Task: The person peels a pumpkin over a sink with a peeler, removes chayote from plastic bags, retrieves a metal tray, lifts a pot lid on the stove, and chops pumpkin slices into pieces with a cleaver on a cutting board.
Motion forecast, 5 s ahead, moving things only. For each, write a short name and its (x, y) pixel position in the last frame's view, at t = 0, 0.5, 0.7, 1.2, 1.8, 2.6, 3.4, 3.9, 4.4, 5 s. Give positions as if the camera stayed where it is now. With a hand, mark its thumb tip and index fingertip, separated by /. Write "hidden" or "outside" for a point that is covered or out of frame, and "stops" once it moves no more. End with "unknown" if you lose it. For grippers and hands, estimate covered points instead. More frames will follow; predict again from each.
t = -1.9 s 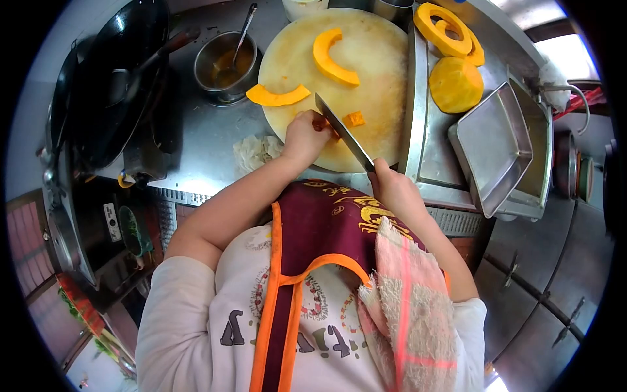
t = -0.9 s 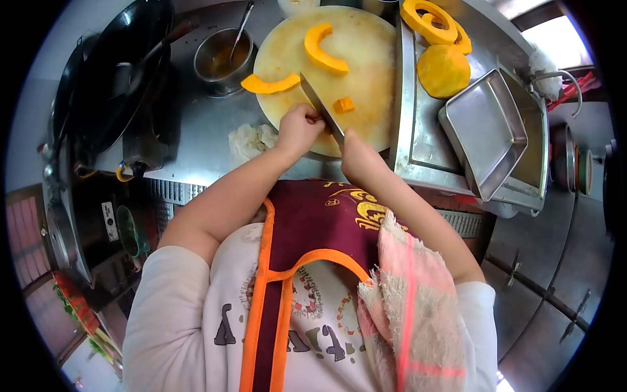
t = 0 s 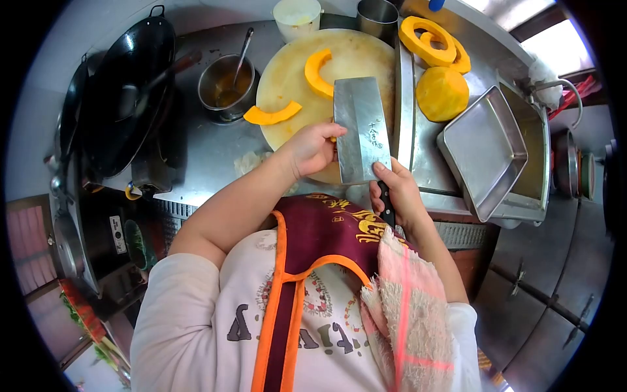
steel cleaver with black handle: (362, 132) (383, 142) (381, 145) (370, 144) (355, 144) (343, 150) (359, 150) (348, 157) (357, 142) (323, 146)
shallow curved pumpkin slice: (272, 116) (272, 116) (272, 116) (272, 116) (272, 116) (272, 116) (272, 116) (279, 113) (316, 140) (310, 143)
small square pumpkin chunk: (343, 134) (343, 134) (348, 133) (343, 138) (340, 144) (316, 141) (317, 132) (352, 132) stops
left hand: (344, 131)/(357, 123) (327, 133)/(332, 119) (341, 136)/(351, 125) (342, 143)/(336, 133) (339, 142)/(333, 137) (294, 154)/(290, 137) (313, 144)/(312, 124) (277, 122)/(275, 100) (299, 159)/(305, 137) (302, 157)/(295, 138)
right hand: (378, 163)/(374, 168) (388, 172)/(387, 178) (387, 177)/(386, 182) (377, 183)/(383, 188) (367, 180)/(375, 178) (366, 190)/(371, 189) (375, 190)/(377, 191) (367, 193)/(369, 192) (371, 187)/(372, 186) (351, 183)/(354, 182)

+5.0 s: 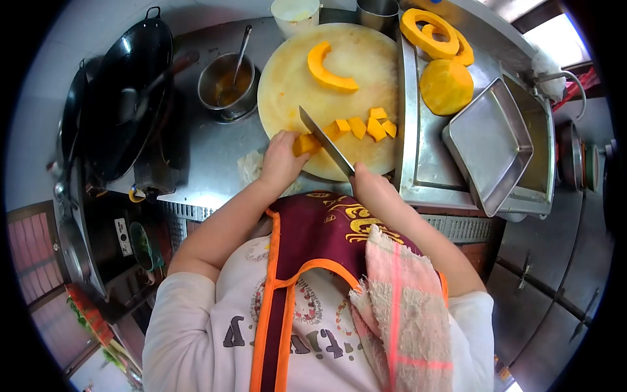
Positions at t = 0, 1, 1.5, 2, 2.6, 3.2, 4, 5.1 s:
steel cleaver with black handle: (327, 143) (377, 137) (352, 143) (347, 141) (351, 122) (333, 138) (362, 116) (336, 141)
oblong pumpkin chunk: hidden (337, 140) (336, 146) (335, 147) (335, 147) (331, 148) (346, 130) (346, 130)
thick pumpkin end chunk: hidden (286, 119) (286, 119) (286, 119) (286, 119) (286, 119) (286, 119) (318, 144)
left hand: (305, 154)/(298, 135) (332, 143)/(337, 123) (328, 142)/(320, 134) (328, 142)/(323, 137) (328, 143)/(322, 136) (326, 142)/(320, 137) (312, 127)/(306, 108) (316, 152)/(307, 134)
right hand: (357, 180)/(359, 179) (387, 178)/(393, 183) (370, 184)/(379, 185) (367, 180)/(376, 181) (362, 158)/(371, 160) (361, 183)/(364, 176) (374, 162)/(380, 162) (359, 178)/(366, 179)

